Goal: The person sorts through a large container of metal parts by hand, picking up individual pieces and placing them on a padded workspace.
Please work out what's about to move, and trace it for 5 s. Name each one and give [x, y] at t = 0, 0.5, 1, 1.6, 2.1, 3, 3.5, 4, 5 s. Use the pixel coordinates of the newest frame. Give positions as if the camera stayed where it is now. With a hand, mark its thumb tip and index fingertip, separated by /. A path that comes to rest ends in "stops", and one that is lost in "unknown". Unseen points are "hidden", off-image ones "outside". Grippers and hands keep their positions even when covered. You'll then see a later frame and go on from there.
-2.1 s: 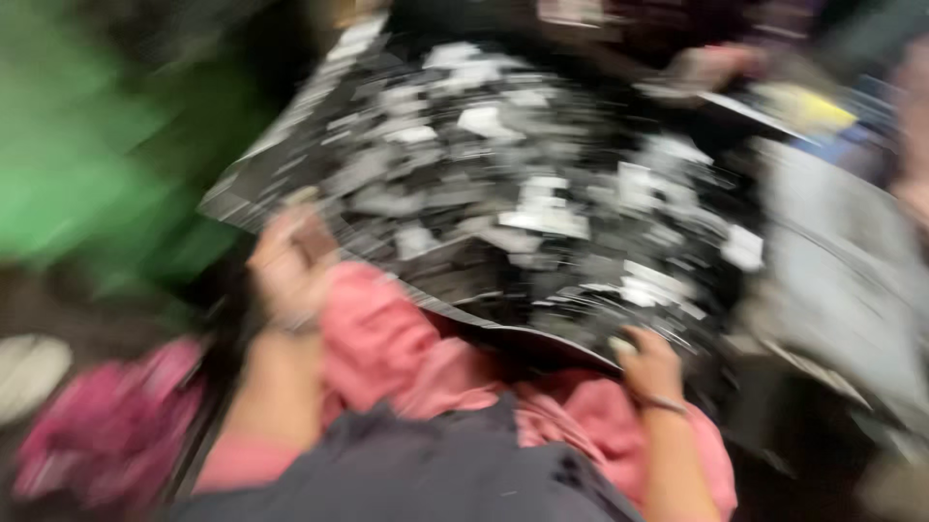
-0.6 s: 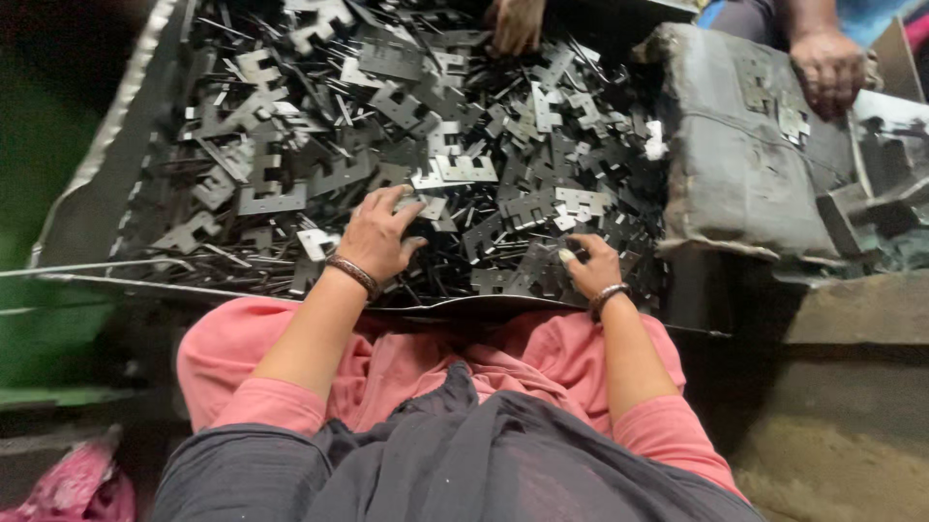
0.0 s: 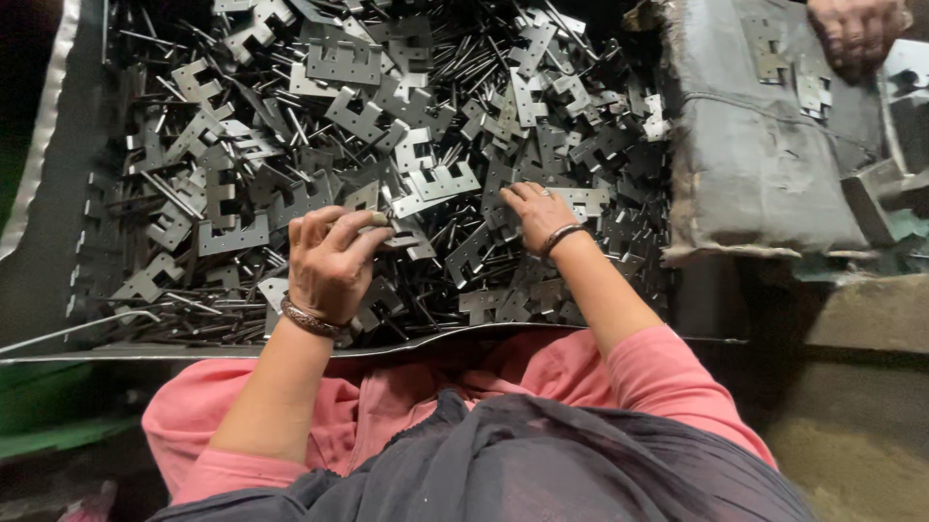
large notched steel hinge leaf: [363, 203] [224, 218] [364, 273] hidden hidden [722, 63] [792, 132] stops
small notched steel hinge leaf: [504, 207] [511, 220] [535, 215] hidden hidden [715, 62] [814, 131] stops
left hand: [366, 242]/[387, 231] [225, 212]/[240, 189] [370, 279]/[375, 265] [551, 280]/[550, 277] [607, 323]/[610, 303] [483, 238]/[471, 194] unknown
right hand: [530, 224]/[505, 191] [519, 232]/[514, 214] [547, 216]/[547, 203] [522, 214]/[519, 213] [480, 270]/[482, 241] [634, 93]/[647, 49] [477, 206]/[473, 174] [457, 249]/[450, 239] [595, 261]/[605, 249]

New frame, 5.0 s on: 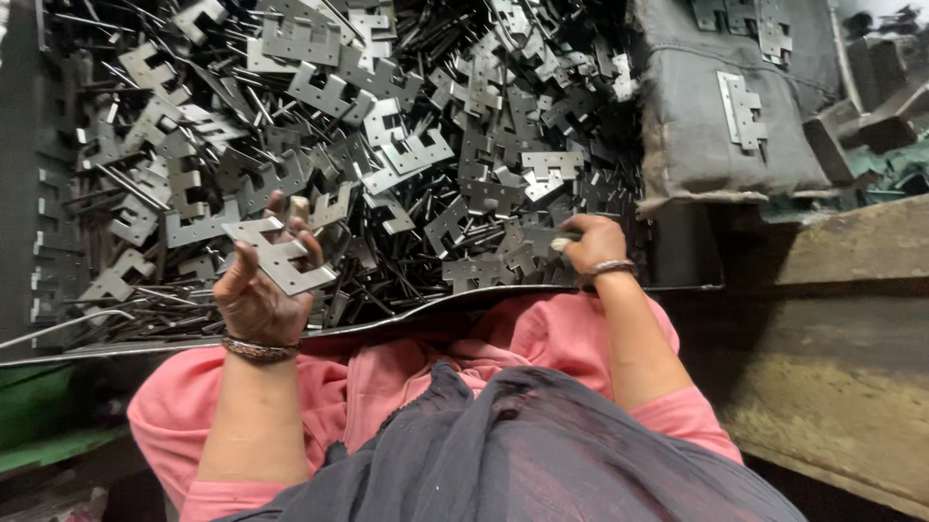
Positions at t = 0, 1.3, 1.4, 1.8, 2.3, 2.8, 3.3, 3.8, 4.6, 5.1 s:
large notched steel hinge leaf: [279, 255] [342, 274] [342, 268] [334, 269] [364, 277] [380, 274] [369, 272] [393, 277] [636, 133] [694, 117]
small notched steel hinge leaf: hidden hidden hidden hidden [482, 183] [482, 183] [486, 190] [530, 208] [654, 127] [715, 113]
left hand: [240, 245]/[277, 200] [316, 257]/[350, 212] [301, 251]/[341, 205] [303, 259]/[330, 209] [343, 272]/[352, 212] [380, 265]/[386, 236] [362, 276]/[370, 231] [389, 278]/[392, 234] [355, 254]/[364, 228] [361, 294]/[363, 293]
right hand: [559, 238]/[567, 225] [516, 209]/[508, 199] [534, 202]/[519, 189] [554, 189]/[560, 153] [508, 217]/[492, 182] [520, 225]/[495, 197] [518, 228]/[503, 195] [522, 234]/[523, 203] [654, 172]/[661, 133] [671, 131]/[703, 91]

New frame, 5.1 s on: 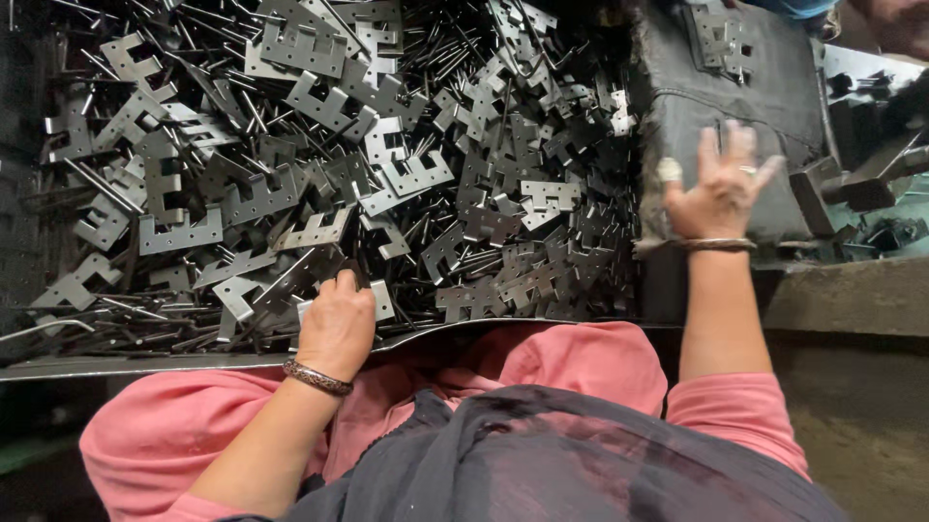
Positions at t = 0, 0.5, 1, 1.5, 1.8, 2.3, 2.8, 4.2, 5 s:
large notched steel hinge leaf: [686, 160] [734, 151] [734, 151] [734, 151] [734, 151] [734, 151] [734, 151] hidden hidden
small notched steel hinge leaf: [705, 158] [750, 151] [750, 151] [750, 151] [750, 151] [750, 151] [750, 151] hidden hidden
large notched steel hinge leaf: [356, 303] [351, 306] [371, 279] [401, 281] [481, 267] [786, 156] [753, 147] stops
small notched steel hinge leaf: hidden [488, 219] [540, 205] [517, 240] [509, 259] [805, 154] [768, 145] stops
large notched steel hinge leaf: hidden hidden hidden hidden hidden [333, 235] [332, 215] [303, 263] [325, 256]
left hand: [359, 307]/[360, 305] [360, 310]/[359, 310] [378, 260]/[385, 263] [372, 252]/[402, 233] [418, 272]/[435, 240] [331, 257]/[320, 223] [320, 235]/[331, 214] [314, 278]/[306, 273] [329, 273]/[320, 262]
right hand: [665, 171]/[696, 137] [493, 236]/[493, 220] [519, 216]/[523, 191] [481, 272]/[489, 219] [483, 283]/[473, 234] [775, 160]/[788, 130] [527, 218]/[520, 193] [516, 214]/[513, 193] [491, 220]/[485, 204]

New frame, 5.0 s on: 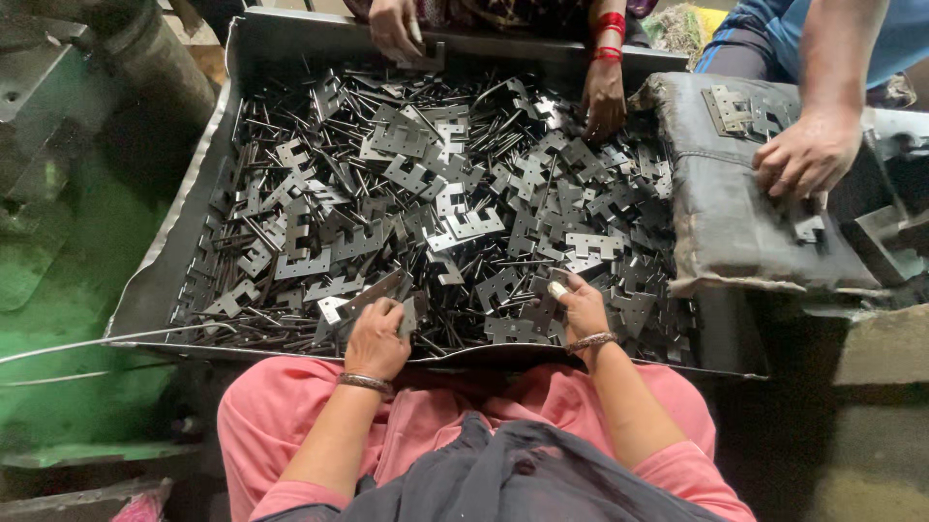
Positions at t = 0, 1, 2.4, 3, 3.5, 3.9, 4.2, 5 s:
large notched steel hinge leaf: [406, 310] [573, 253] [777, 228] stops
small notched steel hinge leaf: [546, 297] [590, 251] [795, 230] stops
large notched steel hinge leaf: hidden hidden [351, 267] [352, 263] [366, 271] [343, 272] [461, 302] [856, 242]
small notched steel hinge leaf: hidden hidden [534, 291] [603, 256] [580, 275] [571, 277] [517, 275] [879, 240]
left hand: [408, 326]/[403, 316] [403, 334]/[385, 293] [384, 301]/[377, 279] [352, 292]/[348, 280] [370, 280]/[369, 272] [356, 250]/[359, 247] [441, 299]/[464, 282] [457, 298]/[475, 283]
right hand: [551, 288]/[546, 273] [603, 285]/[606, 252] [568, 307]/[558, 291] [627, 285]/[639, 262] [609, 295]/[618, 274] [600, 296]/[603, 274] [515, 330]/[512, 293] [850, 252]/[880, 209]

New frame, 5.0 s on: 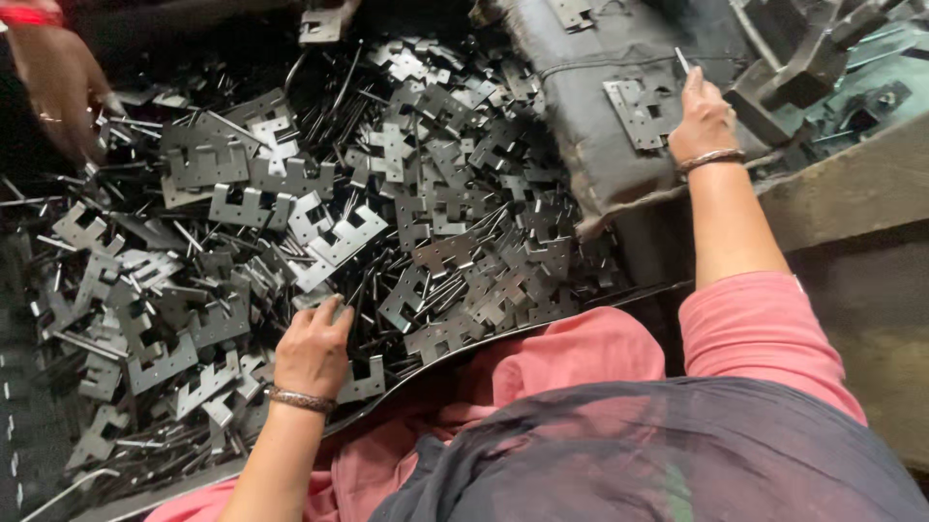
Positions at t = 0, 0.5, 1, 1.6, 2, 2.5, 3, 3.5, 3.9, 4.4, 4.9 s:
large notched steel hinge leaf: [679, 110] [575, 134] [575, 134] hidden hidden hidden hidden hidden hidden hidden hidden
small notched steel hinge leaf: [694, 104] [578, 135] [578, 135] hidden hidden hidden hidden hidden hidden hidden hidden
large notched steel hinge leaf: hidden [279, 338] [110, 407] [135, 390] [300, 409] [419, 261] [580, 104] [552, 130] stops
small notched steel hinge leaf: hidden [414, 264] [438, 276] [405, 264] [306, 420] [429, 251] [594, 100] [560, 124] stops
large notched steel hinge leaf: hidden hidden hidden hidden hidden hidden hidden [233, 343] [298, 326] [185, 393] [289, 381]
small notched steel hinge leaf: hidden hidden hidden hidden hidden hidden hidden hidden [482, 271] [481, 241] [506, 233]
left hand: [336, 328]/[348, 303] [250, 345]/[241, 328] [188, 371]/[175, 345] [167, 351]/[176, 339] [332, 362]/[352, 334] [342, 371]/[308, 348] [108, 414]/[139, 402] [214, 345]/[207, 339] [295, 334]/[268, 349] [199, 379]/[188, 386] [246, 367]/[256, 353]
right hand: [685, 112]/[695, 60] [441, 273]/[426, 243] [470, 271]/[466, 249] [444, 263]/[433, 232] [390, 402]/[350, 375] [454, 260]/[437, 231] [580, 130]/[568, 85] [489, 303]/[453, 273] [473, 289]/[462, 276] [497, 232]/[498, 227] [503, 227]/[502, 213]

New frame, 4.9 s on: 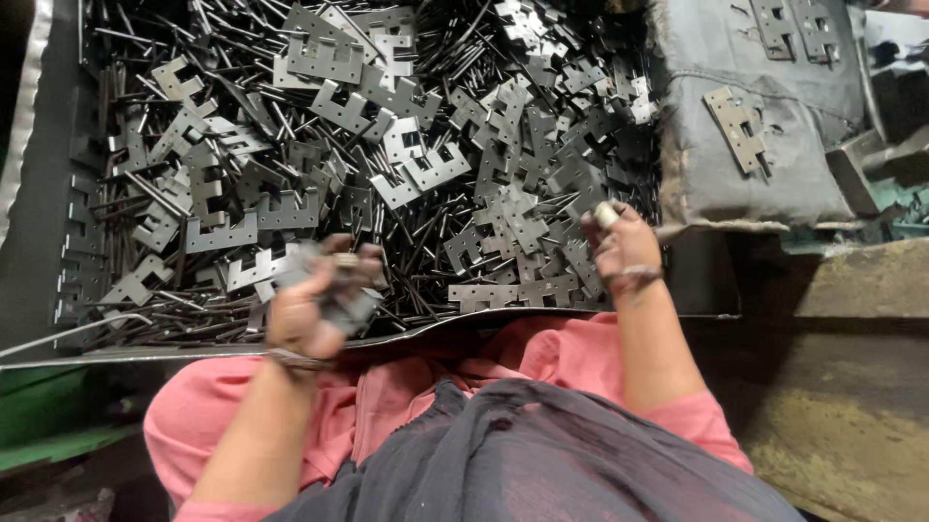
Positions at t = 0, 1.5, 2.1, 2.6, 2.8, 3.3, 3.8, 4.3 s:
large notched steel hinge leaf: [328, 287] [752, 131] stops
small notched steel hinge leaf: [592, 225] [778, 131] stops
large notched steel hinge leaf: hidden [357, 278] [338, 284] [242, 253] [279, 270] [416, 281] [740, 134] [795, 126]
small notched steel hinge leaf: hidden hidden [547, 204] [565, 210] [525, 226] [431, 273] [777, 129] [830, 120]
left hand: [328, 256]/[340, 246] [327, 265]/[326, 251] [365, 289]/[345, 279] [288, 247]/[295, 244] [268, 232]/[294, 232] [422, 290]/[422, 255] [286, 306]/[250, 290] [288, 315]/[241, 296]
right hand: [601, 217]/[607, 203] [524, 238]/[527, 192] [567, 222]/[554, 177] [579, 231]/[570, 193] [550, 233]/[536, 201] [458, 302]/[450, 252] [750, 161]/[788, 115] [832, 135]/[843, 113]

